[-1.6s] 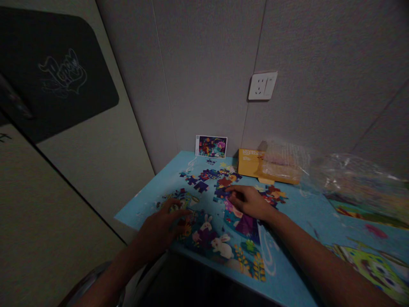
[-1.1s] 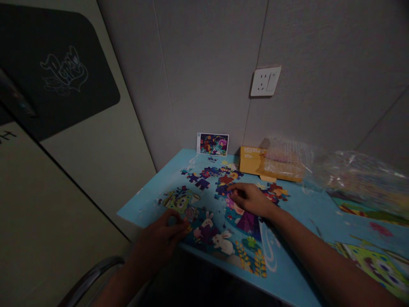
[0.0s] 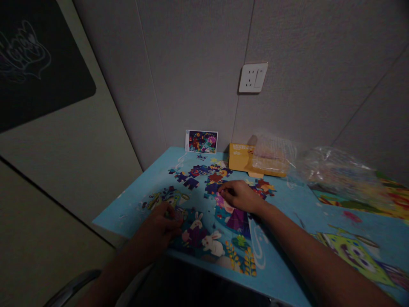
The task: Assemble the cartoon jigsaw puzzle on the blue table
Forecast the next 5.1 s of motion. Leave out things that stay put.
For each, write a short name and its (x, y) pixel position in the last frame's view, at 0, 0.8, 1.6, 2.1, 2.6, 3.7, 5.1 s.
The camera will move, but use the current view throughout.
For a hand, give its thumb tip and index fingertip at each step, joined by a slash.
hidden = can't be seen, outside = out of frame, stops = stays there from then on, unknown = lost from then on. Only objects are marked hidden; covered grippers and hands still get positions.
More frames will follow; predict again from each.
left hand: (178, 228)/(183, 233) (198, 158)/(199, 160) (184, 159)/(191, 163) (169, 144)/(167, 151) (196, 161)/(184, 166) (197, 170)/(196, 165) (211, 187)/(215, 186)
right hand: (224, 194)/(219, 195) (225, 192)/(220, 195) (222, 191)/(221, 195) (223, 191)/(221, 195) (223, 191)/(220, 196) (222, 192)/(220, 195) (216, 189)/(226, 198)

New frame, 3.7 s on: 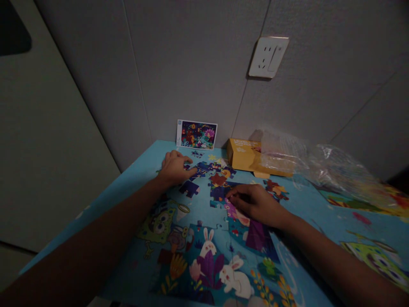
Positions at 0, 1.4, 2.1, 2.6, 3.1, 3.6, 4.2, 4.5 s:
purple jigsaw piece: hidden (219, 196) (215, 208) (216, 214) (216, 214) (215, 214) (218, 212) (218, 211)
left hand: (194, 171)/(191, 163) (219, 196)/(224, 194) (218, 196)/(222, 199) (218, 199)/(224, 203) (219, 205)/(224, 201) (221, 204)/(225, 197) (214, 198)/(214, 205) (215, 202)/(210, 206)
right hand: (231, 199)/(227, 202) (227, 198)/(239, 209) (226, 205)/(230, 214) (226, 211)/(235, 218) (225, 209)/(235, 217) (224, 209)/(229, 214) (226, 215)/(236, 221) (225, 214)/(237, 221)

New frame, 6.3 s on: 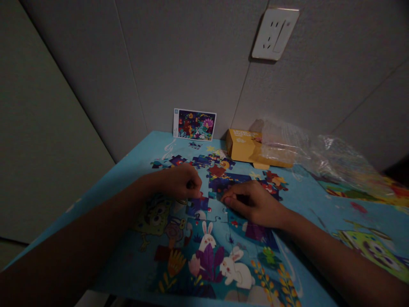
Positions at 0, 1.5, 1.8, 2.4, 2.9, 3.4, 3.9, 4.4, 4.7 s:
left hand: (201, 197)/(190, 199) (202, 221)/(203, 201) (200, 221)/(202, 203) (200, 220)/(203, 201) (211, 224)/(211, 215) (210, 224)/(210, 214) (207, 193)/(205, 190) unknown

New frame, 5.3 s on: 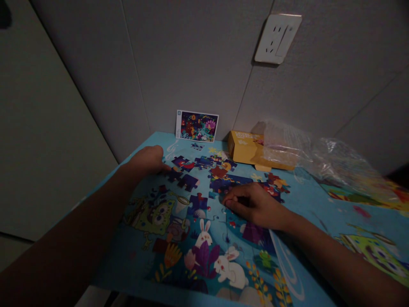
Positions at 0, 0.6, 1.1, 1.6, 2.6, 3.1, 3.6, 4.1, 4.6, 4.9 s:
light blue and teal jigsaw piece: (160, 168) (219, 194) (220, 194) (221, 193) (220, 199) (222, 204) stops
left hand: (169, 168)/(162, 161) (214, 205)/(235, 198) (213, 193)/(221, 192) (219, 188)/(227, 185) (225, 205)/(223, 196) (217, 210)/(217, 200) (216, 211)/(211, 203) (215, 214)/(209, 205) (217, 212)/(212, 204) (217, 210)/(212, 203)
right hand: (227, 206)/(228, 212) (225, 203)/(240, 209) (224, 201)/(239, 207) (224, 203)/(237, 211) (222, 216)/(232, 209) (222, 217)/(233, 210) (221, 214)/(231, 210) (222, 212)/(231, 212) (223, 212)/(234, 211) (223, 211)/(234, 210)

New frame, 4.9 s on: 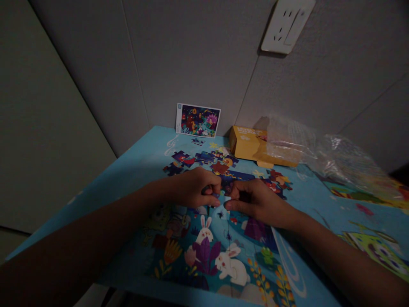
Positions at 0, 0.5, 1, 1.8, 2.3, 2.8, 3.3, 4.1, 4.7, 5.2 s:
left hand: (218, 206)/(213, 199) (217, 205)/(211, 198) (216, 205)/(209, 199) (215, 206)/(210, 202) (215, 206)/(208, 203) (215, 206)/(208, 204) (216, 203)/(208, 203) (214, 201)/(205, 204) (215, 203)/(211, 206) (215, 205)/(211, 206)
right hand: (224, 207)/(236, 207) (224, 204)/(236, 205) (223, 206)/(230, 204) (224, 206)/(227, 204) (224, 205)/(226, 204) (224, 206)/(227, 205) (224, 204)/(230, 208) (225, 202)/(234, 210) (226, 203)/(225, 206) (226, 204)/(230, 210)

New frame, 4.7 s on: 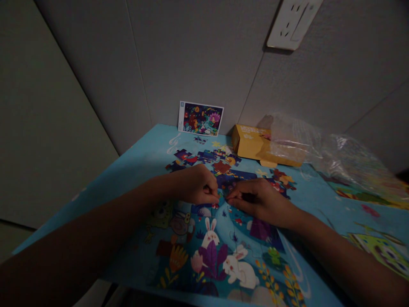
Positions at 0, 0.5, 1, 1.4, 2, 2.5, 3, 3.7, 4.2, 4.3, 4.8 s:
left hand: (218, 202)/(214, 205) (218, 204)/(214, 204) (219, 216)/(221, 198) (218, 223)/(224, 199) (217, 215)/(221, 201) (216, 217)/(224, 198) (216, 217)/(220, 198) (218, 216)/(220, 197) (217, 215)/(219, 198) (218, 216)/(219, 199) (219, 213)/(220, 192)
right hand: (229, 202)/(228, 205) (229, 203)/(233, 209) (230, 203)/(237, 209) (230, 202)/(237, 208) (229, 203)/(237, 208) (228, 204)/(230, 205) (227, 205)/(229, 206) (228, 204)/(232, 206) (228, 204)/(232, 207) (228, 204)/(233, 207) (226, 204)/(223, 200)

